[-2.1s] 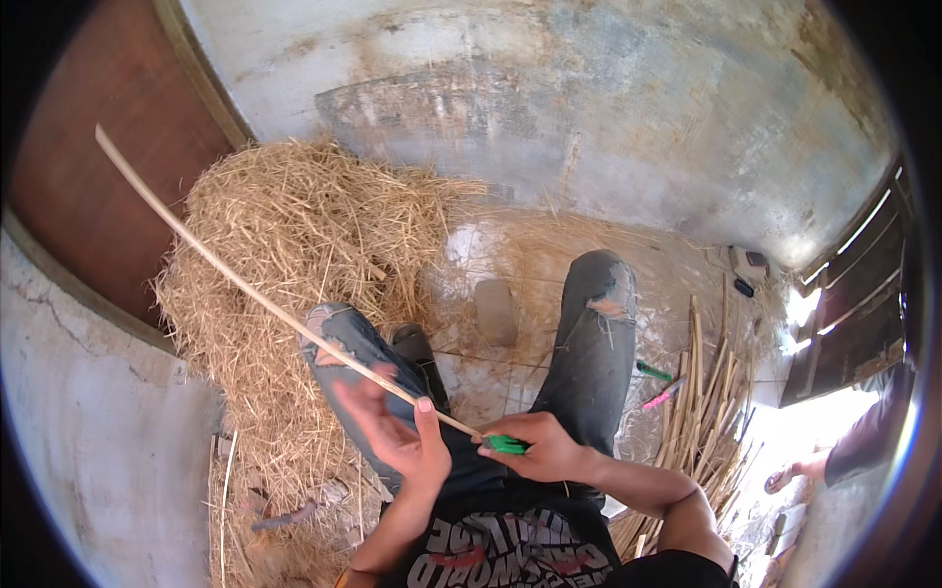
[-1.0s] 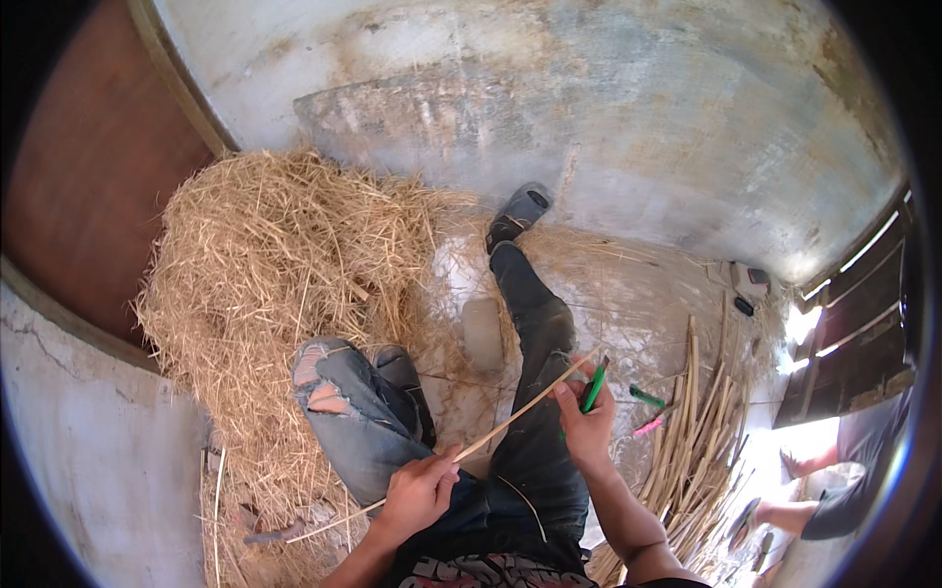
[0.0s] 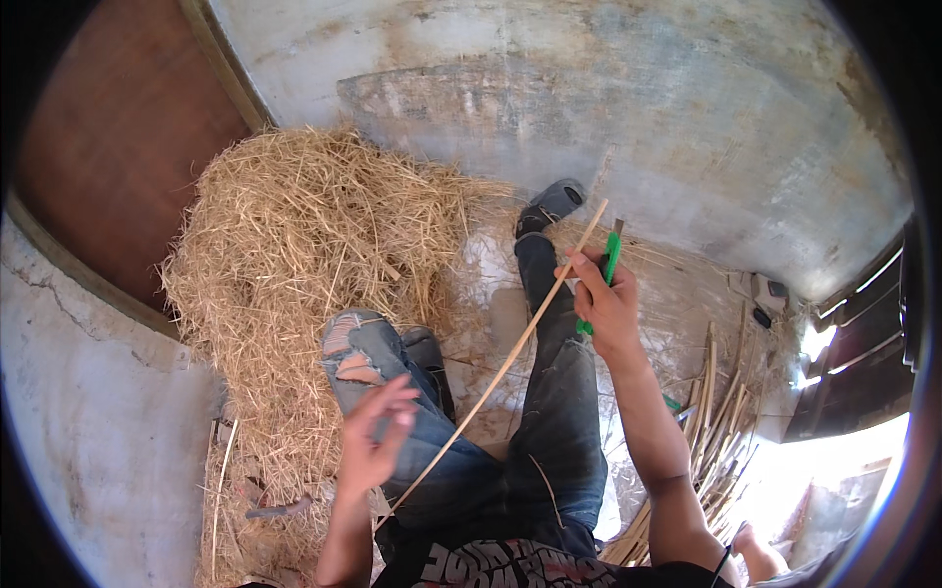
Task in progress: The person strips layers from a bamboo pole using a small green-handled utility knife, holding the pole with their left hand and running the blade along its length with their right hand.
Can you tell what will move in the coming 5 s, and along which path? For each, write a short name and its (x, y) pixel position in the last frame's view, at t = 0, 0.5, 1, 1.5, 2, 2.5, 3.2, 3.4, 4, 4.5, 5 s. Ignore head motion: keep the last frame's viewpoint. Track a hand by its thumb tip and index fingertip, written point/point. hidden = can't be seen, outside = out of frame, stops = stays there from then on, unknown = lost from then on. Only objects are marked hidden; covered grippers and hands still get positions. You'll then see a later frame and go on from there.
long thin bamboo strip: (500, 375) (482, 343) (468, 328) (467, 354) (480, 335) (462, 369) (497, 361) (500, 364) (474, 386) (479, 359) (487, 254)
green utility knife: (608, 266) (568, 266) (495, 316) (621, 206) (515, 303) (629, 244) (534, 349) (529, 350) (666, 228) (550, 319) (540, 204)
left hand: (405, 412)/(401, 378) (481, 355)/(488, 324) (465, 341)/(467, 319) (463, 367)/(467, 342) (481, 348)/(481, 322) (457, 384)/(467, 360) (492, 372)/(504, 353) (500, 379)/(509, 357) (461, 406)/(479, 387) (463, 383)/(487, 357) (482, 265)/(499, 245)
right hand: (581, 257)/(568, 254) (538, 261)/(534, 263) (484, 329)/(509, 322) (616, 205)/(628, 227) (505, 321)/(534, 316) (623, 241)/(630, 263) (522, 356)/(548, 359) (518, 359)/(547, 361) (661, 223)/(666, 247) (522, 336)/(534, 313) (527, 206)/(531, 205)

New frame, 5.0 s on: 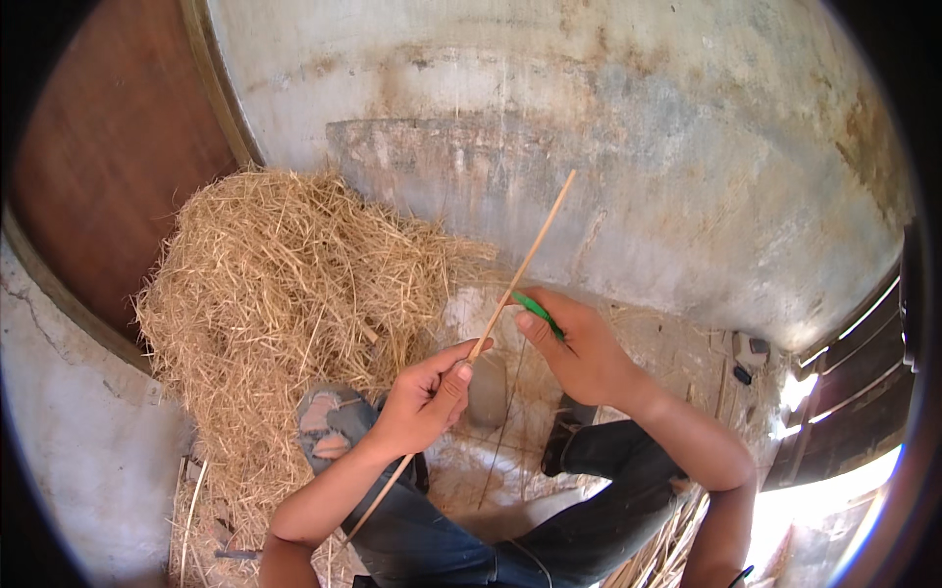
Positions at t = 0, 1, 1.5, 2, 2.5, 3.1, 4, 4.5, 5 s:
long thin bamboo strip: (474, 354) (459, 351) (458, 351) (459, 348) (456, 344) (464, 348) (452, 334) stops
green utility knife: (534, 309) (503, 296) (516, 283) (499, 305) (487, 324) (504, 326) (489, 314) (484, 339) (480, 342)
left hand: (469, 369)/(487, 343) (459, 366)/(468, 340) (461, 367)/(465, 339) (459, 364)/(466, 338) (457, 362)/(463, 332) (470, 362)/(470, 330) (444, 346)/(461, 326) (455, 355)/(461, 326) (449, 353)/(460, 327)
right hand: (521, 313)/(524, 306) (493, 307)/(510, 314) (498, 299)/(515, 310) (491, 311)/(508, 319) (481, 328)/(493, 346) (481, 347)/(487, 344) (490, 317)/(496, 337) (472, 353)/(489, 347) (470, 358)/(489, 351)

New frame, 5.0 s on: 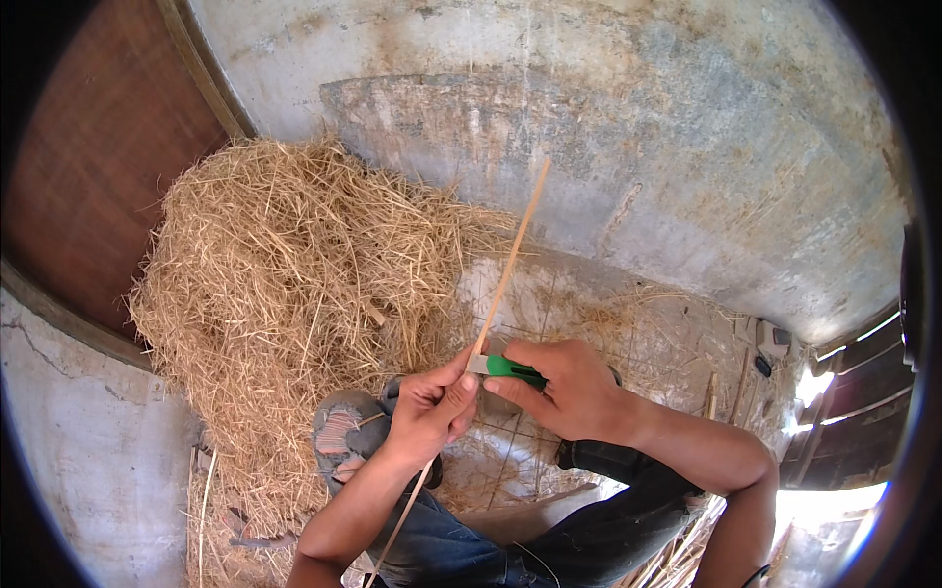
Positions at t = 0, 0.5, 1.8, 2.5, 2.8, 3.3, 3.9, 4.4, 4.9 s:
long thin bamboo strip: (474, 357) (487, 381) (483, 388) (484, 394) (489, 391) (493, 397) (492, 396) stops
green utility knife: (509, 367) (564, 292) (562, 328) (658, 240) (603, 269) (573, 315) (580, 296) (523, 364) (536, 337)
left hand: (471, 378)/(483, 340) (487, 403)/(496, 366) (478, 407)/(496, 375) (475, 415)/(496, 385) (482, 409)/(502, 382) (491, 418)/(505, 383) (495, 412)/(506, 376) (502, 401)/(512, 364) (498, 397)/(509, 362)
right hand: (498, 390)/(519, 377) (540, 317)/(560, 311) (546, 345)/(561, 338) (646, 241)/(651, 261) (599, 279)/(593, 291) (560, 323)/(571, 325) (562, 302)/(574, 311) (517, 377)/(529, 378) (523, 343)/(540, 349)

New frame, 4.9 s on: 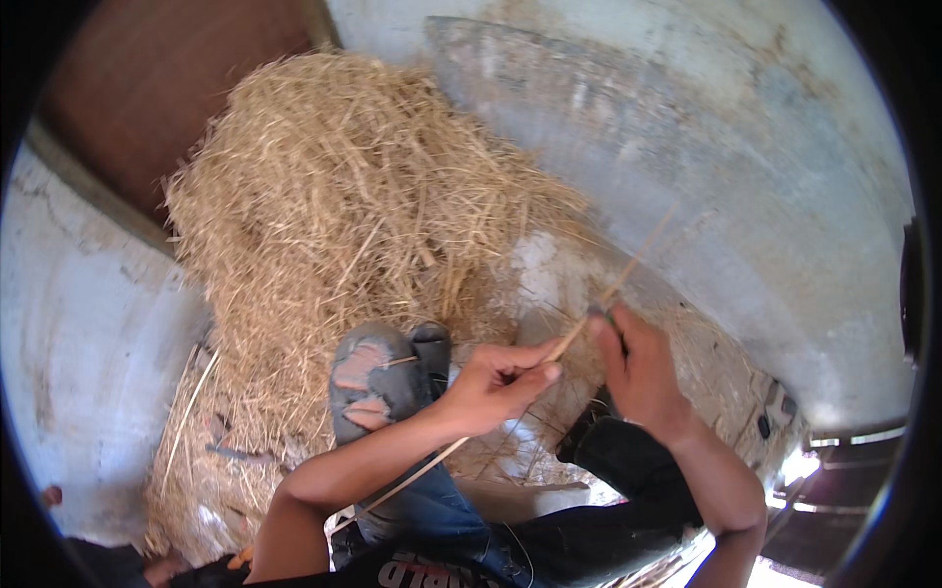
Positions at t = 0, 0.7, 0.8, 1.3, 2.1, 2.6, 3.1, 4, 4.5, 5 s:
long thin bamboo strip: (539, 369) (542, 355) (545, 355) (550, 348) (587, 362) (619, 238) (632, 186) (618, 224) (618, 222) (612, 238)
green utility knife: (608, 320) (604, 311) (595, 327) (602, 330) (639, 310) (631, 263) (656, 187) (651, 219) (675, 204) (697, 202)
low beige stool: (515, 504) (515, 504) (515, 504) (515, 504) (515, 504) (520, 503) (504, 460) stops
left hand: (554, 371)/(571, 338) (545, 369)/(559, 338) (545, 369)/(560, 336) (557, 366)/(562, 322) (518, 356)/(541, 361) (513, 436)/(503, 442) (529, 405)/(516, 413) (592, 262)/(607, 259) (579, 261)/(594, 267) (577, 259)/(594, 273)
right hand: (596, 322)/(607, 333) (594, 319)/(604, 328) (580, 338)/(591, 343) (573, 344)/(584, 338) (612, 317)/(615, 328) (607, 255)/(608, 277) (633, 173)/(640, 197) (626, 198)/(623, 215) (660, 179)/(652, 188) (680, 178)/(674, 193)

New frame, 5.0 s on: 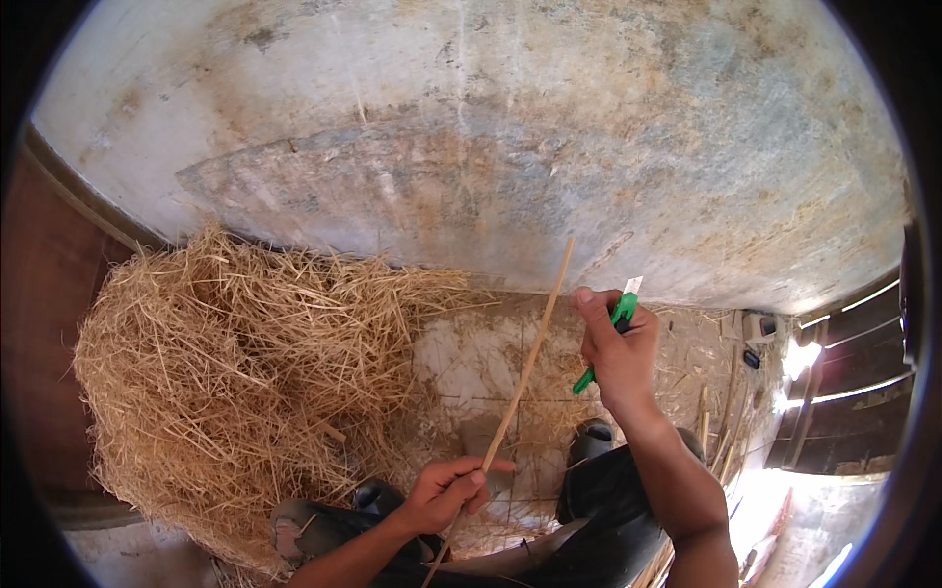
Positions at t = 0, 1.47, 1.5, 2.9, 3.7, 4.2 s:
long thin bamboo strip: (512, 407) (471, 385) (470, 386) (476, 407) (504, 438) (613, 423)
green utility knife: (617, 322) (509, 372) (510, 371) (514, 376) (565, 386) (720, 337)
left hand: (479, 474)/(507, 465) (447, 431)/(486, 426) (447, 430)/(485, 424) (461, 426)/(483, 394) (487, 470)/(507, 443) (504, 517)/(522, 504)
right hand: (582, 293)/(578, 315) (475, 386)/(483, 387) (474, 386)/(483, 388) (501, 384)/(517, 396) (529, 383)/(532, 397) (712, 298)/(697, 300)

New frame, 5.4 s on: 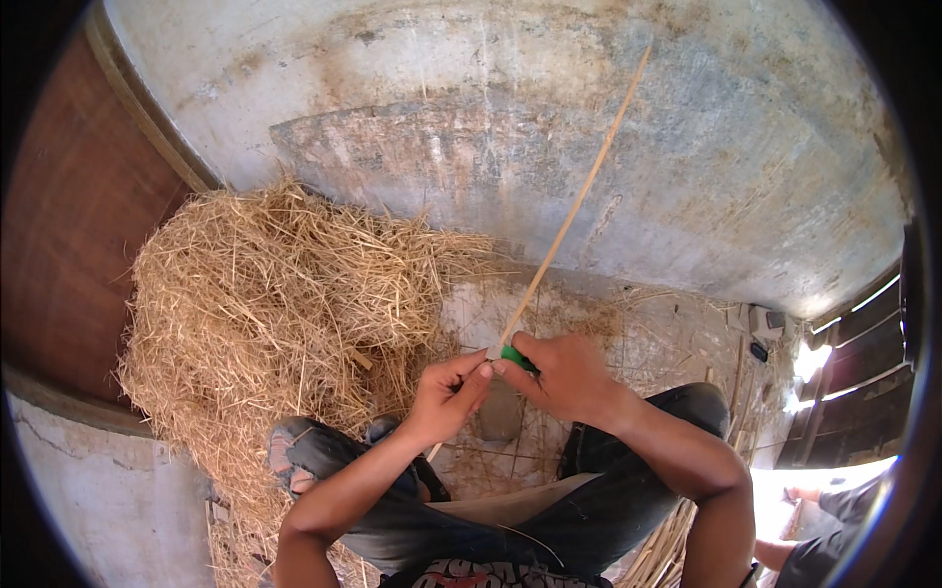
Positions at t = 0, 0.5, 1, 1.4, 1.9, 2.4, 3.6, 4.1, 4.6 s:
long thin bamboo strip: (548, 260) (552, 274) (550, 244) (547, 238) (565, 288) (584, 273) (605, 268) (644, 265) (672, 462)
green utility knife: (517, 357) (582, 275) (642, 255) (514, 354) (647, 223) (723, 224) (639, 274) (639, 339) (730, 462)
low beige stool: (509, 509) (509, 509) (509, 509) (509, 509) (509, 509) (509, 509) (498, 509) (525, 558) outside
left hand: (489, 370)/(505, 350) (486, 385)/(500, 369) (464, 390)/(485, 374) (470, 379)/(486, 359) (474, 405)/(489, 388) (464, 409)/(479, 393) (511, 509)/(502, 509) (530, 542)/(516, 555) (515, 430)/(517, 415)
right hand: (505, 369)/(527, 359) (568, 271)/(579, 279) (627, 255)/(633, 274) (501, 369)/(526, 360) (636, 218)/(640, 243) (713, 211)/(692, 230) (605, 271)/(601, 278) (602, 340)/(609, 347) (687, 460)/(679, 456)

